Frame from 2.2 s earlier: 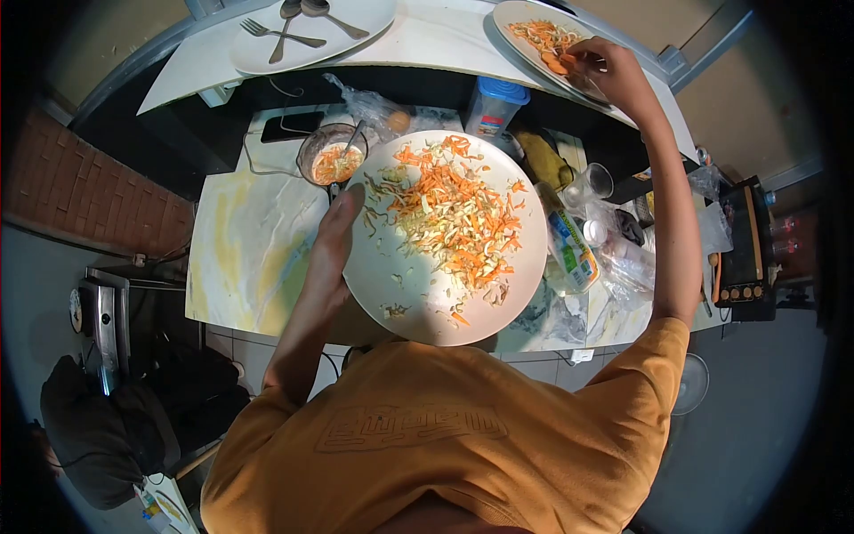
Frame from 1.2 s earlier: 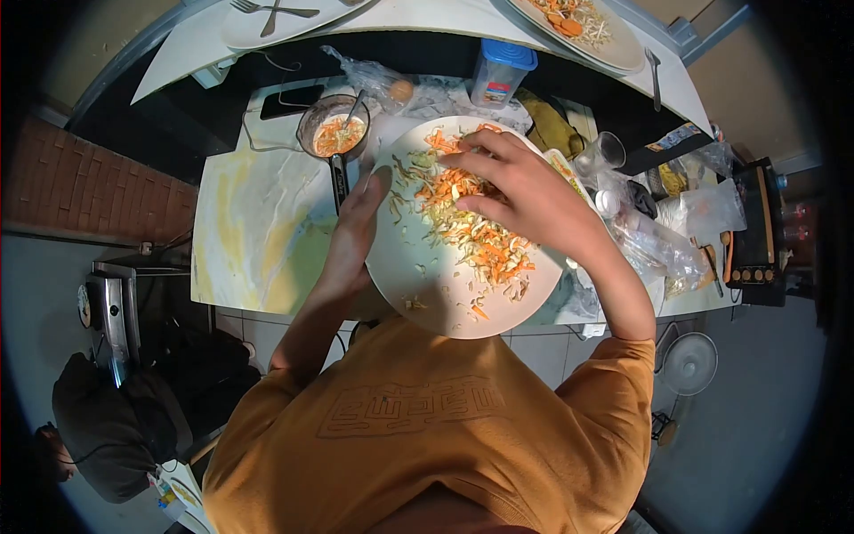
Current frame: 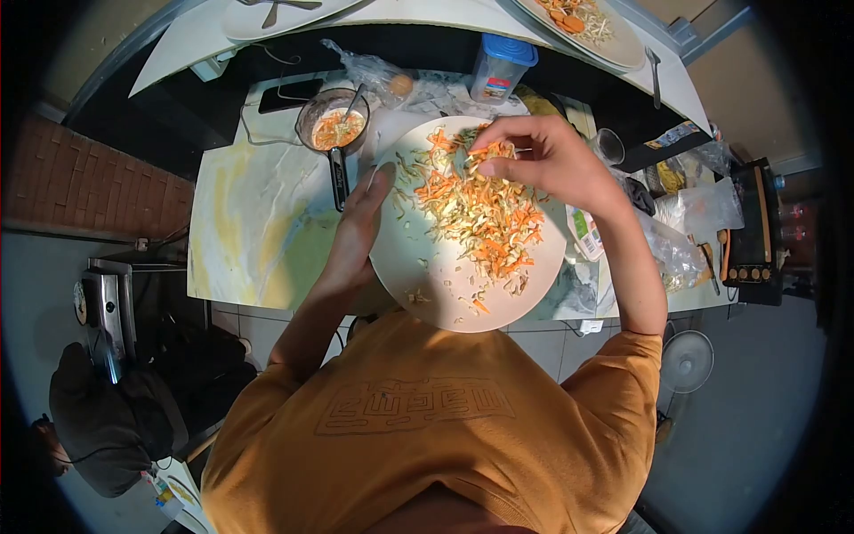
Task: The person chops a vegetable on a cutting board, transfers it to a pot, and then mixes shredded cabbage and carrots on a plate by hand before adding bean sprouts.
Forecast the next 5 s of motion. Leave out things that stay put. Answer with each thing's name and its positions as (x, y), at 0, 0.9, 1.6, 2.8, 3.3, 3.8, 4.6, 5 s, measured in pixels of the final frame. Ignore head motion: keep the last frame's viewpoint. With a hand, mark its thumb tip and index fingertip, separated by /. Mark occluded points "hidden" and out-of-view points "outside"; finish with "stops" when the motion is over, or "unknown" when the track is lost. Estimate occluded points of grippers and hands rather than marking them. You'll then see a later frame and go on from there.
large white plate of shredded cabbage and carrots: (467, 224) (467, 222) (468, 214) (467, 207) (469, 207) (469, 208) (465, 209) (460, 210)
pinch of shredded cabbage and carrots: (491, 158) (504, 138) (514, 120) hidden hidden hidden hidden hidden
left hand: (382, 167)/(411, 158) (379, 164)/(414, 154) (364, 155)/(402, 144) (349, 153)/(386, 140) (350, 149)/(389, 134) (347, 153)/(386, 136) stops
right hand: (483, 166)/(474, 154) (499, 143)/(490, 124) (512, 120)/(502, 102) outside (619, 12)/outside (610, 9)/outside (593, 10)/(557, 3) (483, 103)/(442, 104)

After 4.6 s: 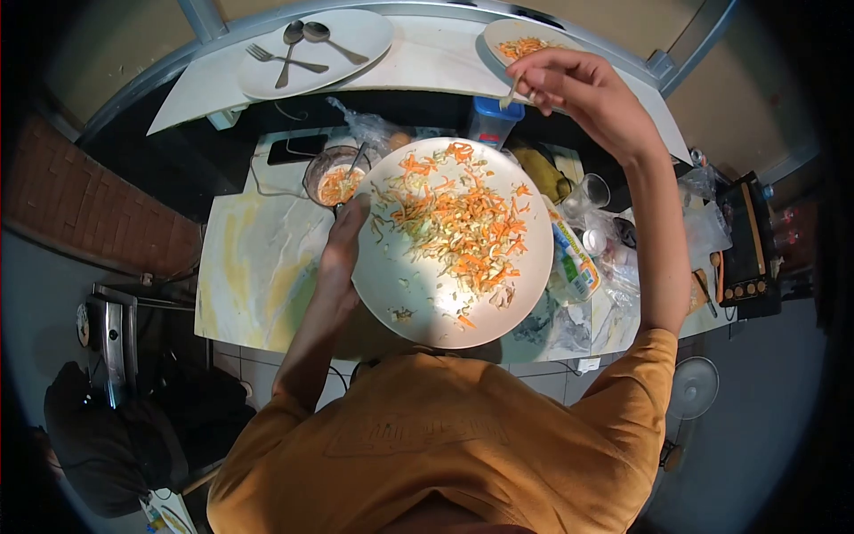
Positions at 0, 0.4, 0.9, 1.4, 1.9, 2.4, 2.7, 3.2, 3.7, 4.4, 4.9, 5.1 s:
large white plate of shredded cabbage and carrots: (452, 243) (448, 244) (449, 242) (455, 243) (456, 240) (452, 241) (453, 243) (451, 242) (452, 253) (450, 258) stops
left hand: (355, 197)/(388, 187) (355, 196)/(386, 186) (355, 197)/(385, 186) (361, 196)/(390, 190) (363, 200)/(387, 192) (362, 205)/(387, 197) (360, 205)/(381, 198) (355, 208)/(382, 197) (361, 210)/(391, 200) (360, 214)/(391, 203) stops
right hand: (531, 73)/(508, 72) (457, 154)/(429, 157) (513, 225)/(496, 199) (551, 201)/(546, 193) (548, 58)/(539, 45) (539, 53)/(537, 49) (543, 49)/(542, 45) (511, 111)/(508, 107) (471, 197)/(457, 184) (483, 240)/(463, 193) (498, 210)/(488, 197) (506, 200)/(492, 195)

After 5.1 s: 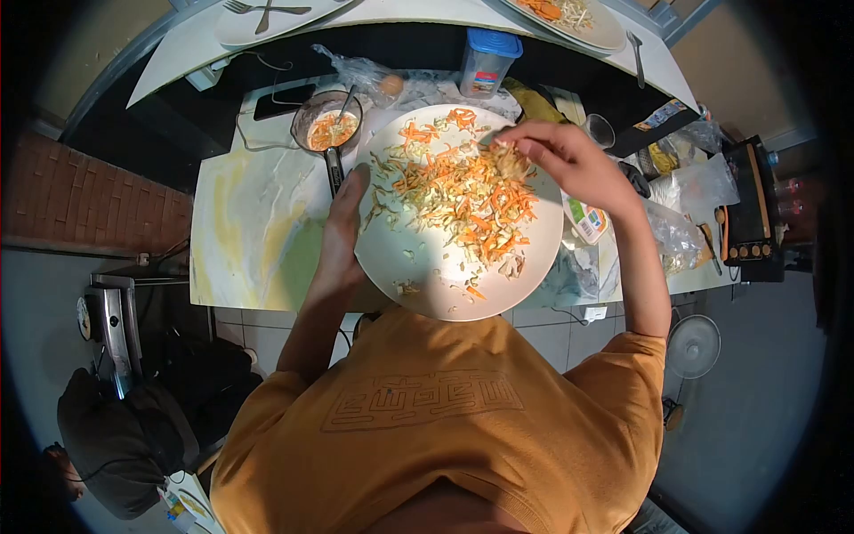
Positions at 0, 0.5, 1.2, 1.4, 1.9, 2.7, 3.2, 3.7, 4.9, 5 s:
right hand: (518, 146)/(502, 140) (528, 154)/(522, 150) (501, 158)/(498, 143) (501, 156)/(501, 150) (508, 155)/(495, 152) (498, 185)/(495, 179) (542, 153)/(522, 130) (539, 182)/(525, 162) (523, 176)/(492, 163) (516, 173)/(489, 160)

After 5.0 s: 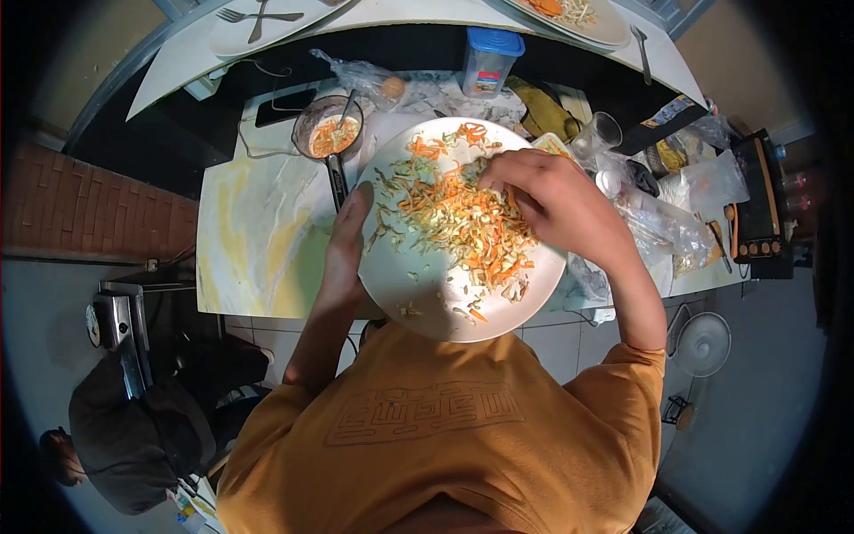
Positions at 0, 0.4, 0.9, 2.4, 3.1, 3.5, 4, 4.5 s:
large white plate of shredded cabbage and carrots: (462, 230) (474, 240) stops
left hand: (359, 186)/(393, 173) (378, 197)/(407, 183) stops
right hand: (517, 189)/(488, 177) (495, 158)/(475, 138) (491, 174)/(447, 158) (476, 164)/(476, 156) (487, 173)/(488, 164) (468, 209)/(475, 205) (457, 169)/(447, 161) (490, 171)/(444, 158)

